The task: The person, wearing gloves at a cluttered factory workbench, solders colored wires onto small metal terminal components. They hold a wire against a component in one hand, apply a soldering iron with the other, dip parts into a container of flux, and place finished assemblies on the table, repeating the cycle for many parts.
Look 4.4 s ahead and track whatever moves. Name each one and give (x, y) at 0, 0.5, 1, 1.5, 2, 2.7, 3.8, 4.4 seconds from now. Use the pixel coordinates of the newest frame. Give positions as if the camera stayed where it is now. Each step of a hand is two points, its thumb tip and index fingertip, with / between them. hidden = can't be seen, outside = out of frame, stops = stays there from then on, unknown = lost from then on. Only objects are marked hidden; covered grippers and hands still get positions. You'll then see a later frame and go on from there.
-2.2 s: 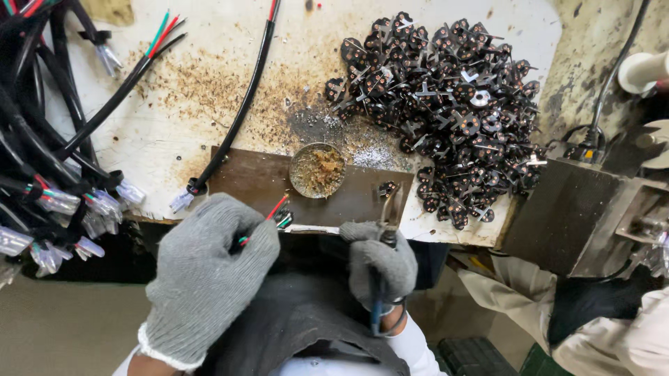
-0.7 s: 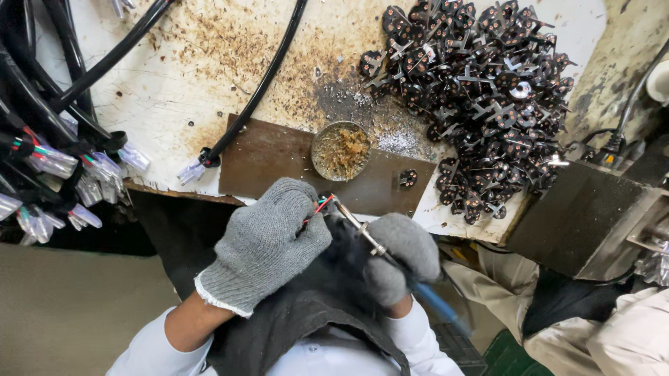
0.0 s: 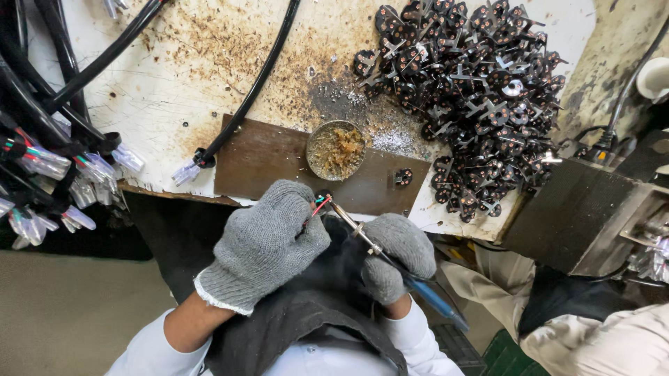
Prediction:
soldering iron with blue handle: (395, 265) (409, 257) (408, 255) (382, 273) (379, 269) (427, 252) (444, 171) (401, 238)
right hand: (364, 253)/(366, 233) (368, 249)/(370, 229) (371, 243)/(374, 228) (350, 251)/(357, 233) (347, 255)/(354, 241) (406, 246)/(405, 232) (439, 157)/(452, 133) (394, 195)/(409, 185)

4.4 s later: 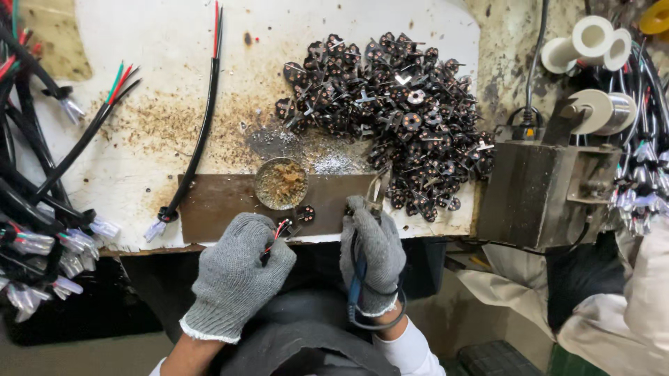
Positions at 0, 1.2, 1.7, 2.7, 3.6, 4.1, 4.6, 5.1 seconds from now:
soldering iron with blue handle: (363, 249) (347, 247) (421, 257) (376, 266) (362, 265) (355, 252) (332, 249) (381, 269)
black cable with colored wires: (206, 123) (206, 123) (194, 122) (296, 285) (287, 290) (253, 236) (267, 258) (266, 252)
small round black terminal: (305, 215) (305, 215) (305, 215) (305, 215) (305, 215) (305, 215) (283, 224) (273, 211)
right hand: (350, 211)/(356, 199) (324, 224)/(331, 207) (387, 228)/(388, 207) (331, 267)/(352, 237) (320, 276)/(344, 237) (324, 228)/(326, 220) (306, 229)/(310, 217) (355, 263)/(353, 248)

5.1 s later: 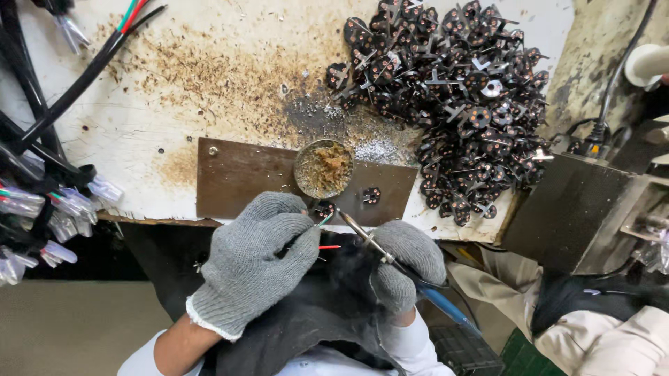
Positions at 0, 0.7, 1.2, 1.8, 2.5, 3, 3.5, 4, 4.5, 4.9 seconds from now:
soldering iron with blue handle: (406, 272) (398, 278) (408, 272) (388, 281) (388, 276) (509, 317) (421, 225) (369, 274) (396, 277) (389, 271)
black cable with colored wires: (293, 242) (299, 246) (300, 243) (299, 243) (299, 242) (299, 242) (300, 240) (303, 252) (323, 282) (326, 274)
small round black terminal: (324, 209) (322, 214) (321, 216) (319, 216) (317, 216) (321, 218) (322, 216) (311, 229) (342, 258) (339, 245)
left hand: (314, 233)/(307, 221) (317, 234)/(308, 222) (316, 235)/(310, 223) (319, 235)/(310, 224) (318, 232)/(311, 219) (318, 230)/(310, 218) (317, 228)/(308, 221) (312, 265)/(307, 238) (332, 288)/(328, 274) (333, 288)/(328, 270)
right hand: (379, 261)/(375, 242) (365, 258)/(364, 244) (378, 262)/(374, 245) (362, 277)/(366, 249) (358, 273)/(361, 250) (483, 274)/(485, 246) (413, 221)/(438, 201) (343, 256)/(356, 239) (340, 283)/(381, 269) (347, 270)/(378, 255)

